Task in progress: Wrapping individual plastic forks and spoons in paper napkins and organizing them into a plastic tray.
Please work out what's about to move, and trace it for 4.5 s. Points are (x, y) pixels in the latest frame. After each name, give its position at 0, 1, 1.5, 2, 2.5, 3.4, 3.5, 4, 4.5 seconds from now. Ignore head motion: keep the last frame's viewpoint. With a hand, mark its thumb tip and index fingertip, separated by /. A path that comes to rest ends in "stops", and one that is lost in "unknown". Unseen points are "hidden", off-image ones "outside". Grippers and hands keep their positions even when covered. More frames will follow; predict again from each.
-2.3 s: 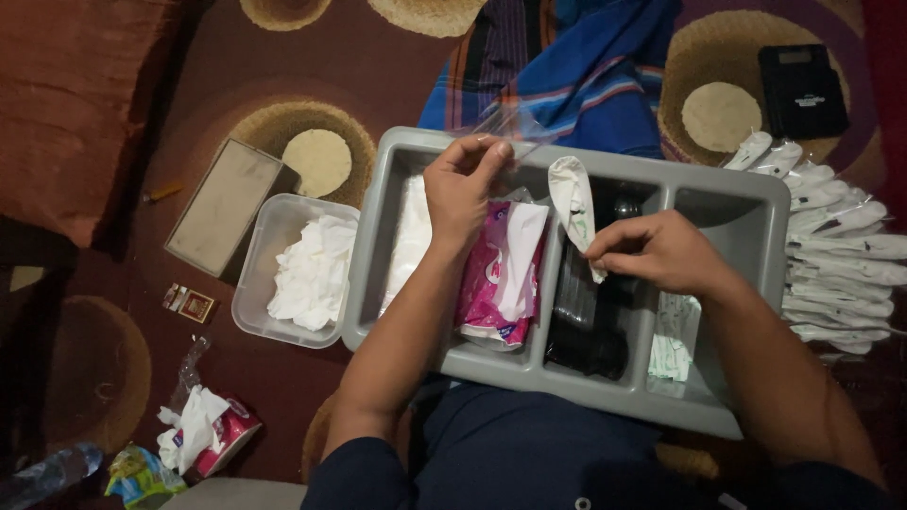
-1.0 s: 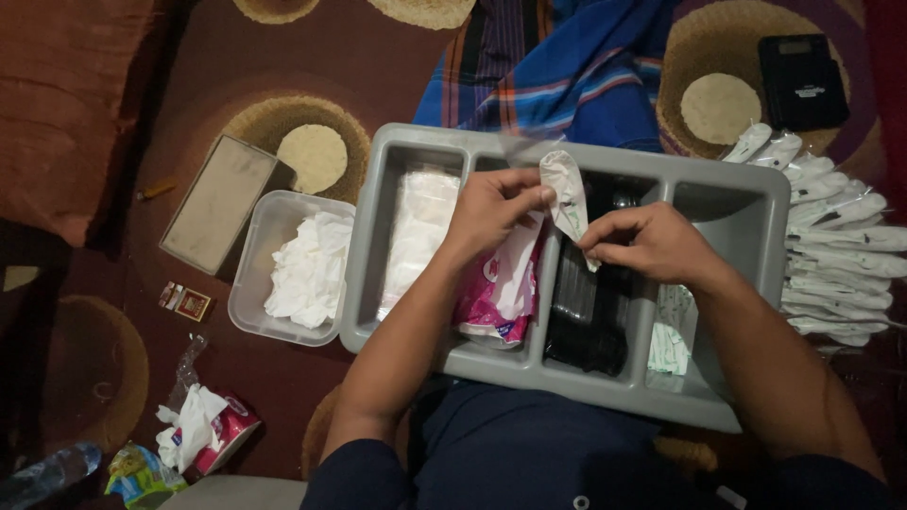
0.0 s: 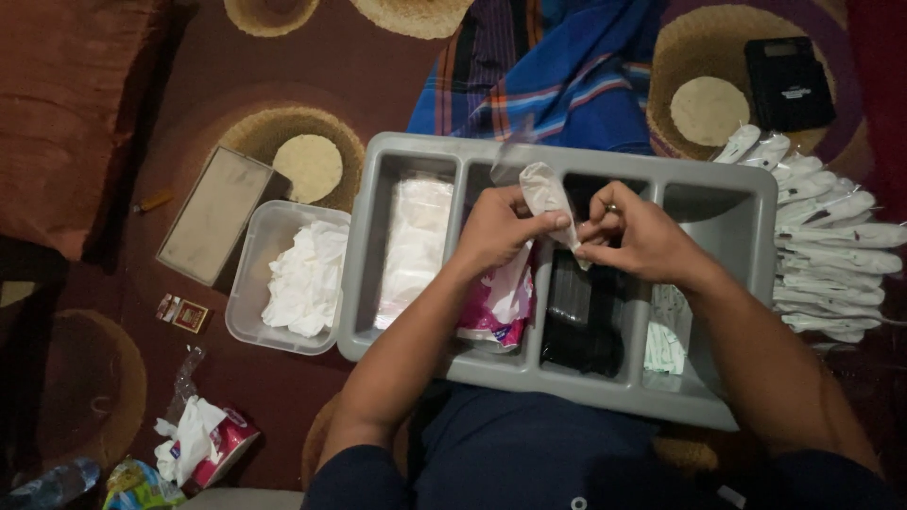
napkin-wrapped cutlery bundle: (550, 207) (521, 172) (521, 164) (518, 155) (506, 150) (512, 159) (541, 175) (590, 171) (758, 94)
clear plastic sleeve: (516, 167) (478, 147) (479, 125) (524, 162) (515, 158) (519, 170) (545, 186) (587, 185) (746, 99)
left hand: (568, 222)/(560, 209) (561, 186)/(538, 204) (569, 178)/(541, 201) (575, 198)/(557, 204) (570, 182)/(548, 191) (559, 199)/(540, 206) (575, 229)/(552, 227) (567, 254)/(560, 243) (545, 243)/(543, 232)
right hand: (585, 255)/(596, 220) (585, 220)/(574, 227) (585, 212)/(575, 224) (588, 208)/(575, 217) (586, 208)/(588, 201) (590, 225)/(589, 181) (596, 231)/(576, 184) (588, 192)/(601, 143) (761, 120)/(806, 65)

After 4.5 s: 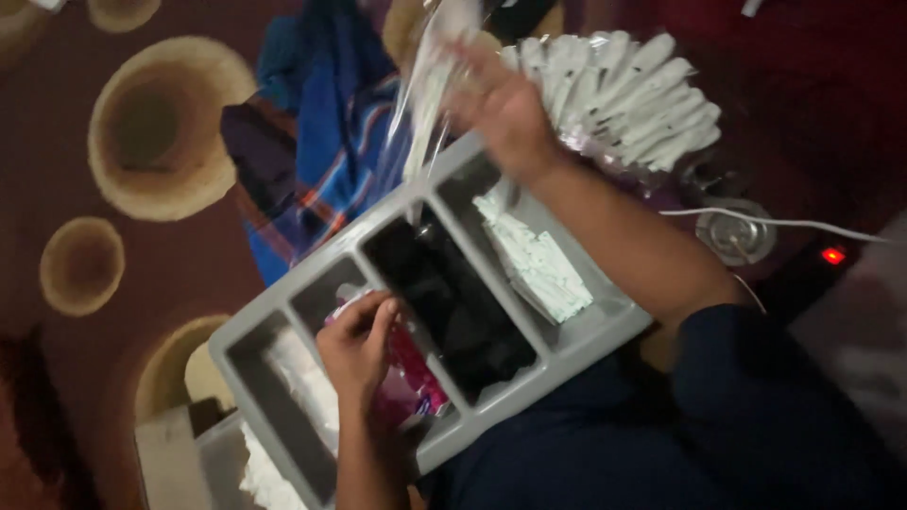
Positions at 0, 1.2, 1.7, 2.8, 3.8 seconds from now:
napkin-wrapped cutlery bundle: (432, 92) (586, 86) (571, 87) hidden hidden
clear plastic sleeve: (428, 102) (582, 96) (567, 96) hidden hidden
left hand: (393, 307)/(388, 296) (393, 313)/(391, 307) (355, 323)/(349, 315) (223, 340)/(174, 336) (213, 312)/(208, 329)
right hand: (453, 108)/(444, 49) (607, 92)/(602, 56) (586, 78)/(587, 56) (454, 178)/(437, 110) (443, 164)/(423, 105)

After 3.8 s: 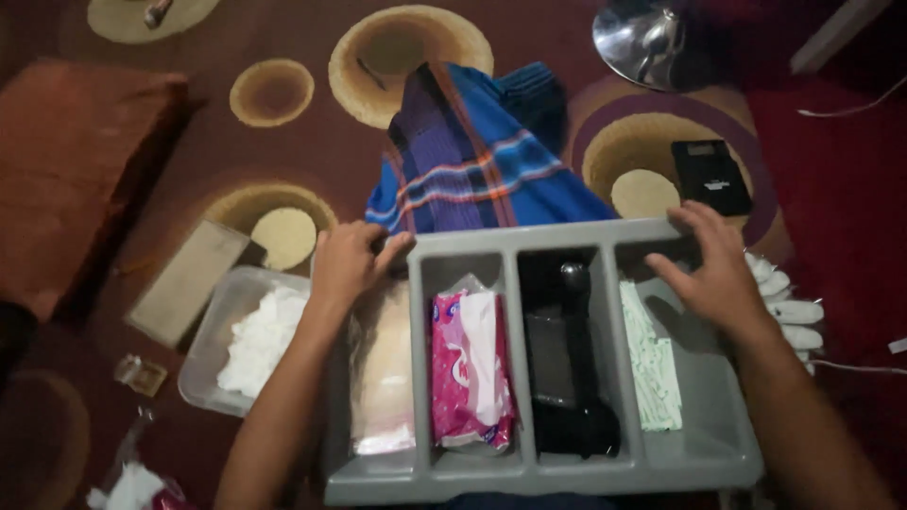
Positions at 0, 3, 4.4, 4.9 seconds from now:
gray plastic cutlery tray: (527, 360) (547, 346) (513, 377) (513, 377)
white paper napkin: hidden (193, 317) (511, 279) (497, 277)
left hand: (406, 239)/(380, 246) (201, 319)/(191, 292) (479, 279)/(463, 232) (448, 266)/(439, 226)
right hand: (654, 265)/(673, 214) (628, 264)/(607, 241) (556, 278)/(555, 266) (549, 281)/(541, 271)

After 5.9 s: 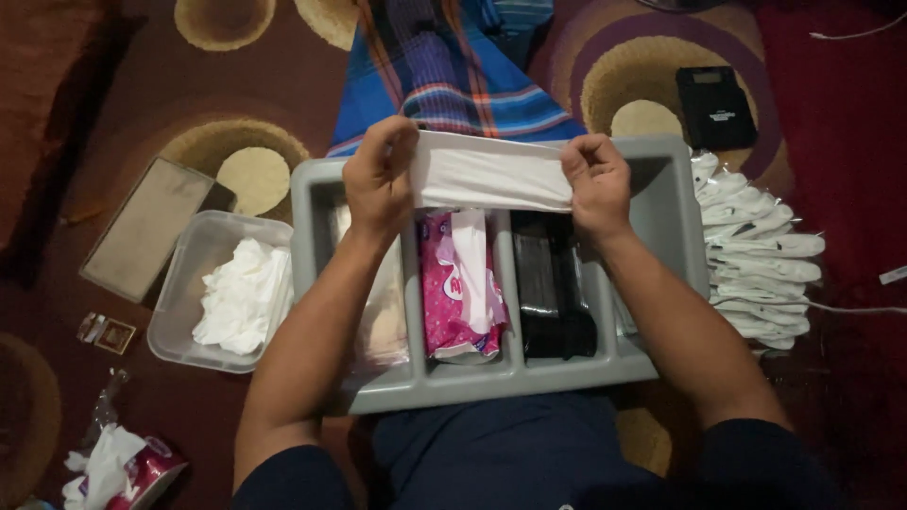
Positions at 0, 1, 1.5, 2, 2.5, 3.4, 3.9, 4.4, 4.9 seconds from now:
white paper napkin: (492, 173) (574, 159) (585, 179) (579, 158) (631, 119) (622, 148) (622, 155) stops
left hand: (408, 137)/(417, 131) (661, 97)/(670, 111) (656, 80)/(708, 85) (573, 73)/(593, 64) (563, 274)/(566, 277) (562, 298)/(564, 298) (571, 302)/(577, 303) (574, 300)/(571, 299) (579, 292)/(585, 302)
right hand: (561, 147)/(565, 153) (595, 237)/(617, 199) (583, 185)/(585, 157) (583, 177)/(586, 128) (671, 113)/(679, 85) (664, 126)/(663, 127) (660, 130)/(658, 106) (660, 128)/(654, 113) (662, 130)/(656, 119)

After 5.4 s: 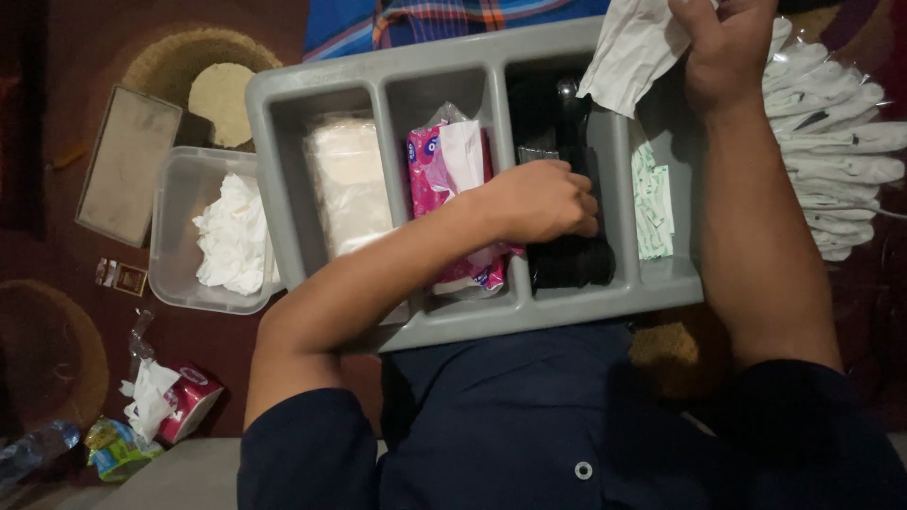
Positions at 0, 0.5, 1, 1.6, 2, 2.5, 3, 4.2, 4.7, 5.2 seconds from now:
white paper napkin: (635, 48) (635, 51) (633, 45) (628, 30) (627, 31) (622, 32) (621, 32) (563, 46) (553, 81) (564, 71)
left hand: (578, 228)/(583, 228) (597, 265)/(611, 259) (593, 269)/(603, 264) (580, 274)/(602, 260) (578, 275)/(600, 263) (577, 274)/(613, 265) (580, 266)/(616, 254) (558, 103)/(547, 80) (555, 96)/(529, 65) (559, 137)/(549, 90)
right hand: outside outside/(683, 7) (678, 0)/outside (666, 7)/outside (663, 6)/outside (658, 8)/outside (657, 8)/outside (600, 73)/(600, 14) (562, 95)/(584, 26) (565, 87)/(595, 13)

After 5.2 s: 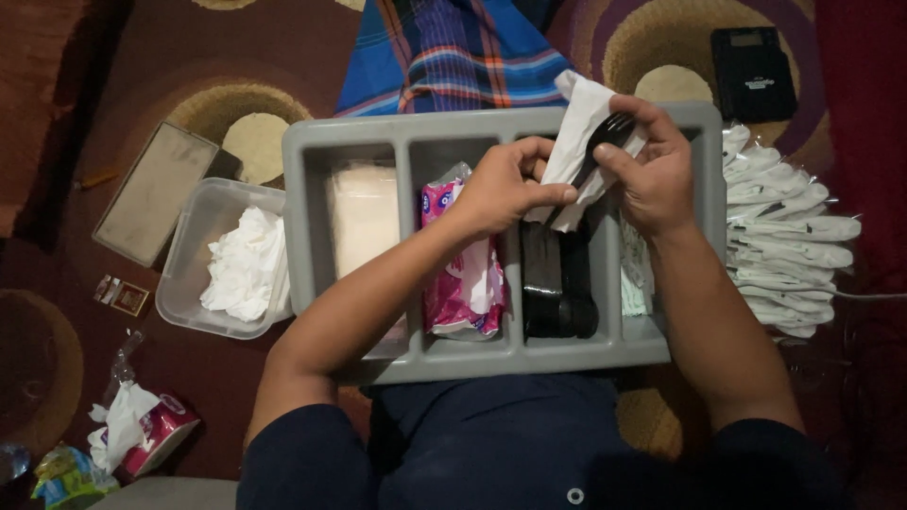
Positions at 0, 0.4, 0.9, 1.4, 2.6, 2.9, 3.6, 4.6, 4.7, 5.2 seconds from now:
white paper napkin: (581, 146) (579, 151) (584, 156) (599, 150) (583, 138) (586, 143) (578, 158) (560, 173) (559, 174) (553, 174)
black plastic spork: (588, 164) (589, 171) (586, 173) (586, 174) (570, 173) (570, 178) (560, 187) (559, 197) (560, 199) (553, 201)
left hand: (573, 199)/(566, 159) (575, 210)/(568, 187) (574, 218)/(570, 175) (563, 225)/(570, 154) (570, 187)/(546, 110) (567, 194)/(548, 112) (560, 151)/(559, 142) (553, 159)/(539, 116) (551, 155)/(536, 116) (569, 163)/(553, 126)
right hand: (581, 158)/(610, 105) (592, 148)/(603, 111) (590, 146)/(609, 102) (637, 158)/(641, 100) (612, 147)/(604, 110) (575, 156)/(581, 152) (565, 167)/(573, 165) (549, 188)/(575, 118) (549, 187)/(574, 124) (552, 180)/(550, 154)

